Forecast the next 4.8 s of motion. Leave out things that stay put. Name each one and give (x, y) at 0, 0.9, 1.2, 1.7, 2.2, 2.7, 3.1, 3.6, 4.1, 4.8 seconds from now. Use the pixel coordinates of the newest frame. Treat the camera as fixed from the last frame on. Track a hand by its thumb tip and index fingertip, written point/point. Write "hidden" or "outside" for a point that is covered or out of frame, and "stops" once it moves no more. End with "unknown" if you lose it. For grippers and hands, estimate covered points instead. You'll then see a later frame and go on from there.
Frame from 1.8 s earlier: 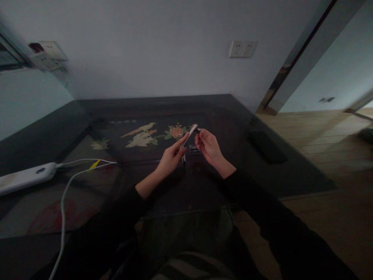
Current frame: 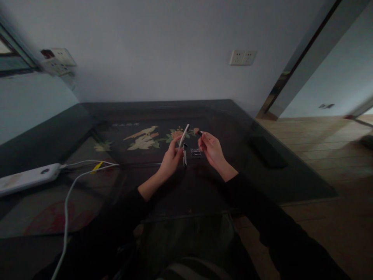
white toothbrush: (181, 142) (172, 153) (171, 157) (172, 161) (172, 165) stops
dark razor blade cartridge: (199, 134) (197, 135) (196, 137) (193, 139) (185, 146) stops
left hand: (182, 149)/(181, 138) (176, 149)/(176, 150) (174, 151)/(173, 142) (174, 153)/(175, 152) (183, 152)/(186, 146) (185, 151)/(186, 149) (184, 151)/(186, 148) stops
right hand: (202, 132)/(196, 135) (197, 135)/(194, 137) (196, 136)/(194, 138) (194, 138)/(192, 140) (185, 151)/(185, 146) (183, 151)/(183, 153) (187, 144)/(186, 151) stops

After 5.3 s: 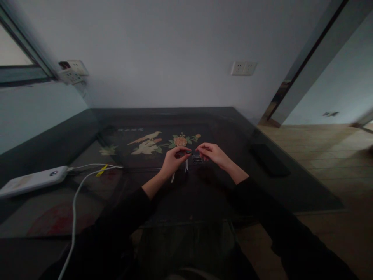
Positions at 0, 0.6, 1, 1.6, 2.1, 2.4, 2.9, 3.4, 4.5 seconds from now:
dark razor blade cartridge: (189, 152) (195, 150) (196, 150) (197, 153) (197, 155) (198, 156) (198, 156) hidden hidden
left hand: (190, 154)/(190, 152) (196, 153)/(196, 150) (196, 153)/(196, 150) (192, 154)/(194, 155) (193, 157)/(195, 156) (196, 158)/(195, 156) (197, 164)/(196, 155) (194, 158)/(196, 156) (196, 158)/(195, 158)
right hand: (197, 149)/(197, 151) (197, 150)/(199, 151) (197, 151)/(199, 152) (199, 153)/(200, 155) (199, 154)/(199, 155) (199, 155)/(199, 155) (201, 153)/(200, 154) (198, 164)/(197, 156) (197, 164)/(198, 157)

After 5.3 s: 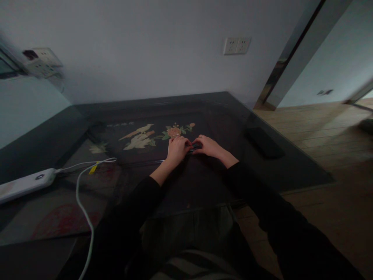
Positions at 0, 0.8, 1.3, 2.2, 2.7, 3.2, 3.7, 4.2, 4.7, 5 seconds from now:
silver and black razor handle: hidden (181, 153) (181, 153) (181, 153) (181, 153) (181, 151) (186, 146) (191, 140) (197, 142) (195, 139)
dark razor blade cartridge: (192, 147) (192, 139) (193, 138) (193, 138) (189, 136) (165, 138) (169, 139) (171, 139) (171, 136) (172, 136)
left hand: (192, 147)/(191, 147) (191, 140)/(189, 140) (192, 140)/(191, 135) (194, 144)/(195, 133) (190, 139)/(189, 133) (170, 139)/(168, 137) (173, 141)/(171, 137) (174, 141)/(172, 138) (174, 141)/(171, 134) (174, 142)/(172, 134)
right hand: (192, 153)/(193, 146) (190, 142)/(193, 141) (193, 139)/(195, 140) (192, 140)/(193, 142) (191, 140)/(192, 143) (178, 148)/(180, 146) (180, 146)/(179, 144) (188, 142)/(190, 136) (194, 140)/(192, 136) (190, 137)/(189, 135)

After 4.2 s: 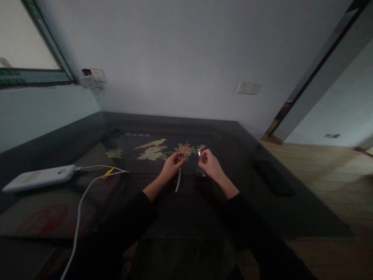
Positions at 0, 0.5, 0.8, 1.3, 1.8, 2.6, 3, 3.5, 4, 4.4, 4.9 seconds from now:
left hand: (186, 159)/(184, 156) (187, 160)/(185, 153) (187, 161)/(186, 153) (189, 164)/(188, 155) (190, 166)/(189, 156) stops
right hand: (198, 163)/(201, 158) (205, 162)/(203, 158) (203, 159)/(201, 157) (198, 164)/(194, 162) stops

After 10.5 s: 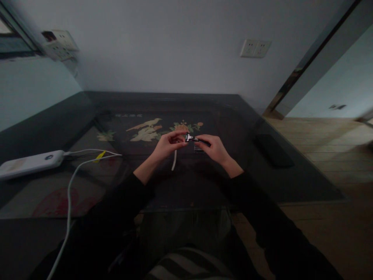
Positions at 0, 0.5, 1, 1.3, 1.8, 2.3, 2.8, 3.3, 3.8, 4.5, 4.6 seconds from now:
silver and black razor handle: (198, 140) (198, 140) (197, 140) (197, 141) (197, 142) (198, 152) (207, 147) (224, 145) (224, 149) stops
dark razor blade cartridge: (186, 138) (186, 137) (185, 136) (186, 137) (188, 134) (189, 137) (203, 130) (222, 132) (220, 139) stops
left hand: (187, 145)/(188, 133) (187, 145)/(187, 133) (187, 143)/(185, 134) (187, 142)/(183, 137) (186, 141)/(184, 136) (187, 142)/(185, 139) (187, 143)/(187, 141) (188, 150)/(190, 150) (189, 152)/(191, 153) stops
right hand: (194, 143)/(190, 141) (194, 142)/(190, 140) (193, 143)/(194, 139) (192, 143)/(194, 142) (193, 143)/(192, 140) (191, 143)/(193, 145) (201, 135)/(203, 140) (222, 136)/(223, 140) (222, 141)/(223, 143) stops

